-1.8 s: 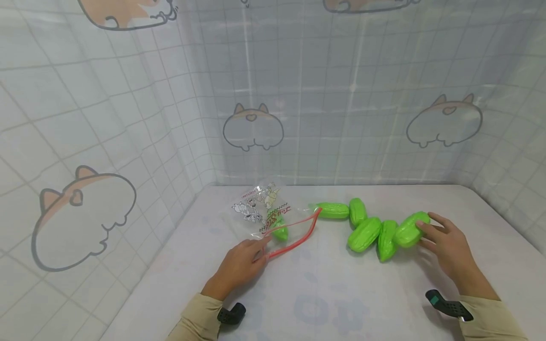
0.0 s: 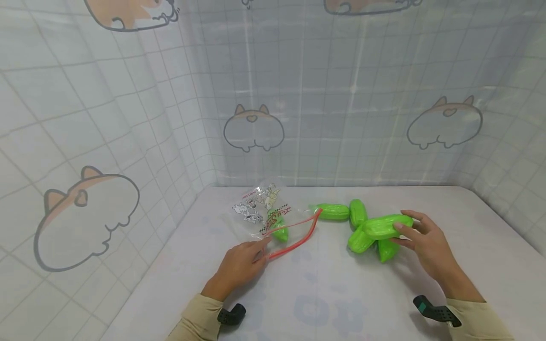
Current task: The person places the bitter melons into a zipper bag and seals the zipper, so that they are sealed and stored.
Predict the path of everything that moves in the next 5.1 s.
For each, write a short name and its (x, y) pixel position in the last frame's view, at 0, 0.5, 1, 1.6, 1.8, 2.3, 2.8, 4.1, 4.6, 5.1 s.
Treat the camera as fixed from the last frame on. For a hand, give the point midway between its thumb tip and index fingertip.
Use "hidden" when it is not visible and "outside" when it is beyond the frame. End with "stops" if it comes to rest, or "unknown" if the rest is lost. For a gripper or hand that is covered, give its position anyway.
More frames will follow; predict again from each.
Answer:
green toy bitter melon: (389, 227) (382, 229) (375, 230) (363, 235) (360, 238) (350, 243) (342, 241) (319, 234) (315, 235) (312, 236)
right hand: (389, 220) (382, 227) (373, 227) (361, 232) (358, 234) (347, 240) (338, 238) (313, 235) (310, 235) (307, 236)

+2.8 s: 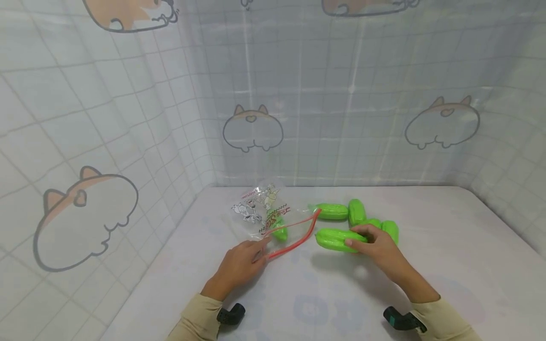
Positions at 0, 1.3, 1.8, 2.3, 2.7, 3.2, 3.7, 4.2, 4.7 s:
green toy bitter melon: (341, 241) (317, 233) (313, 235) (311, 235) (308, 235) (305, 233) stops
right hand: (337, 237) (313, 234) (309, 235) (306, 236) (303, 236) (300, 235) (296, 235) (294, 234) (299, 237)

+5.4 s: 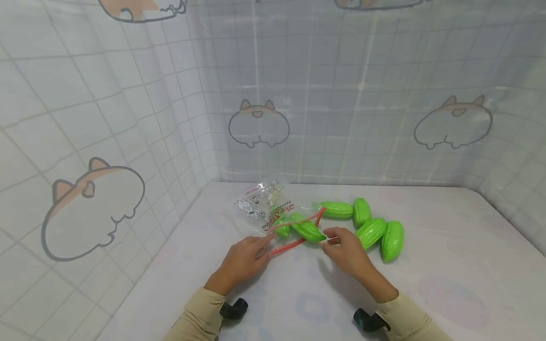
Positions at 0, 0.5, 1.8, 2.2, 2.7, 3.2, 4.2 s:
green toy bitter melon: (307, 228) (303, 225) (298, 219) stops
right hand: (312, 241) (306, 242) (296, 239) (308, 243) (339, 238) (367, 229) (394, 229)

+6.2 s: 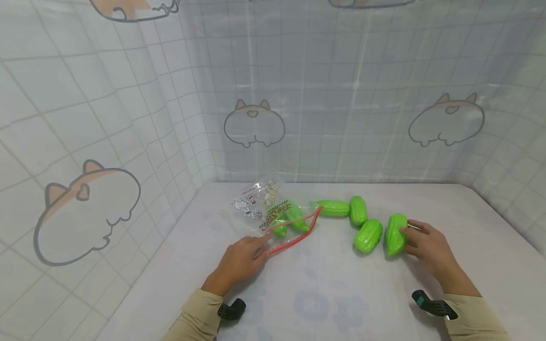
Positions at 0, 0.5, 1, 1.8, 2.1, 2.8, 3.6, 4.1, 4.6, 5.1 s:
green toy bitter melon: (396, 235) hidden hidden (392, 229) (391, 228) (389, 226) (379, 226) (375, 228) (373, 227) (366, 229)

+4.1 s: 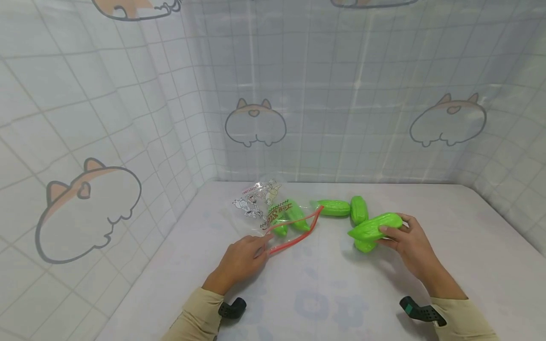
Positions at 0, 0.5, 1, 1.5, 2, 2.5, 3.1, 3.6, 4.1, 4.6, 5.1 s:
green toy bitter melon: (376, 227) (373, 226) (367, 227) (356, 229) (342, 234) (327, 236) (317, 237) (307, 240) (300, 240) (296, 239) (292, 237)
right hand: (378, 221) (372, 219) (368, 220) (357, 227) (345, 233) (325, 233) (314, 233) (302, 238) (295, 240) (290, 239) (288, 239)

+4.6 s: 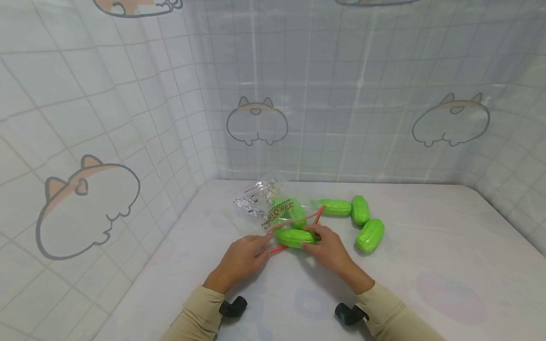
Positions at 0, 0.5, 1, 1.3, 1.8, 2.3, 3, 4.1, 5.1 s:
green toy bitter melon: (297, 239) (293, 236) (292, 235) (291, 235) (290, 235) (289, 235) (283, 228) (281, 227) (277, 220)
right hand: (291, 239) (289, 239) (286, 239) (286, 239) (292, 241) (288, 249) (280, 250) (279, 254) (268, 251)

